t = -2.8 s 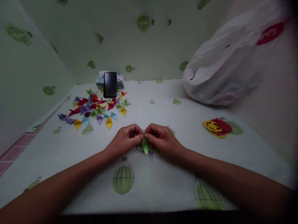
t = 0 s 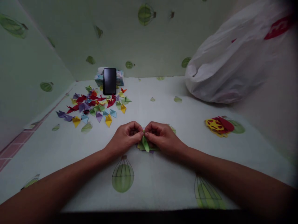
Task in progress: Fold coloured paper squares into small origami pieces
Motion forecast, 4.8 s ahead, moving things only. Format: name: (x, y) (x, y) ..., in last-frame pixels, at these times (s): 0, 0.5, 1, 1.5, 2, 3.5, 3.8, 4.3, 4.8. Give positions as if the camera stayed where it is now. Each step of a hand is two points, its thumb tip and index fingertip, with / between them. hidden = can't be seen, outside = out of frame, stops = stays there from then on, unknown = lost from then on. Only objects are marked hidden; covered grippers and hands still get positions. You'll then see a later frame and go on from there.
green folded origami paper: (145, 143) (145, 143) (145, 143) (145, 145) (147, 141) (145, 135) stops
right hand: (144, 135)/(146, 137) (145, 135)/(147, 138) (145, 134)/(147, 137) (144, 133)/(147, 138) (149, 129)/(151, 134) (144, 131)/(148, 130) stops

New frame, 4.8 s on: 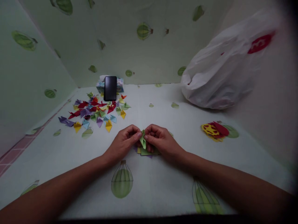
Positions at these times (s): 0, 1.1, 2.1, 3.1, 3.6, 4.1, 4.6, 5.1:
green folded origami paper: (143, 140) (144, 140) (145, 142) (143, 144) (142, 144) (142, 144) (141, 146) (143, 145)
left hand: (143, 133)/(141, 137) (143, 132)/(142, 138) (144, 134)/(143, 137) (145, 136)/(144, 139) (145, 136)/(143, 140) (145, 137)/(143, 139) stops

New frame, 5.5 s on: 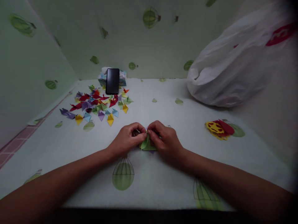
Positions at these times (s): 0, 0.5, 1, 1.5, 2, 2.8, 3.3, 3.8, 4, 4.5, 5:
green folded origami paper: (145, 142) (144, 142) (145, 140) (145, 135) (146, 135) (146, 135) (147, 135) (146, 137) (145, 139) (145, 140) (144, 133)
left hand: (147, 135)/(145, 136) (147, 136)/(145, 136) (147, 137)/(145, 136) (144, 140)/(143, 135) (140, 138)/(139, 139) (145, 135)/(145, 133) (146, 134)/(145, 135) (149, 134)/(146, 134) (149, 132)/(146, 135) (149, 135)/(146, 136) (147, 129)/(143, 132)
right hand: (149, 132)/(149, 135) (149, 132)/(149, 135) (149, 132)/(149, 135) (151, 130)/(150, 134) (150, 130)/(151, 133) (150, 129)/(151, 132) (151, 130)/(151, 133) (151, 130)/(151, 133) (151, 130)/(151, 133) (150, 130)/(150, 134) (150, 125)/(148, 123)

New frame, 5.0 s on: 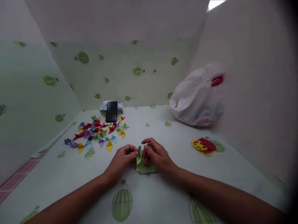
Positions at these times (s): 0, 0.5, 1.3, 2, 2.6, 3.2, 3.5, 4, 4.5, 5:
green folded origami paper: (139, 155) (139, 155) (140, 156) (139, 159) (140, 162) (139, 149) (139, 149) (141, 157) stops
left hand: (142, 151)/(139, 154) (141, 151)/(137, 153) (142, 152)/(138, 153) (140, 155)/(138, 156) (137, 158)/(138, 158) (140, 149)/(136, 147) (140, 150)/(136, 147) (143, 155)/(140, 153) (142, 150)/(141, 152) (142, 151)/(141, 153)
right hand: (144, 147)/(142, 146) (140, 154)/(142, 153) (142, 153)/(144, 154) (141, 156)/(143, 158) (143, 157)/(143, 161) (141, 150)/(146, 151) (137, 155)/(144, 155) (142, 151)/(144, 153) stops

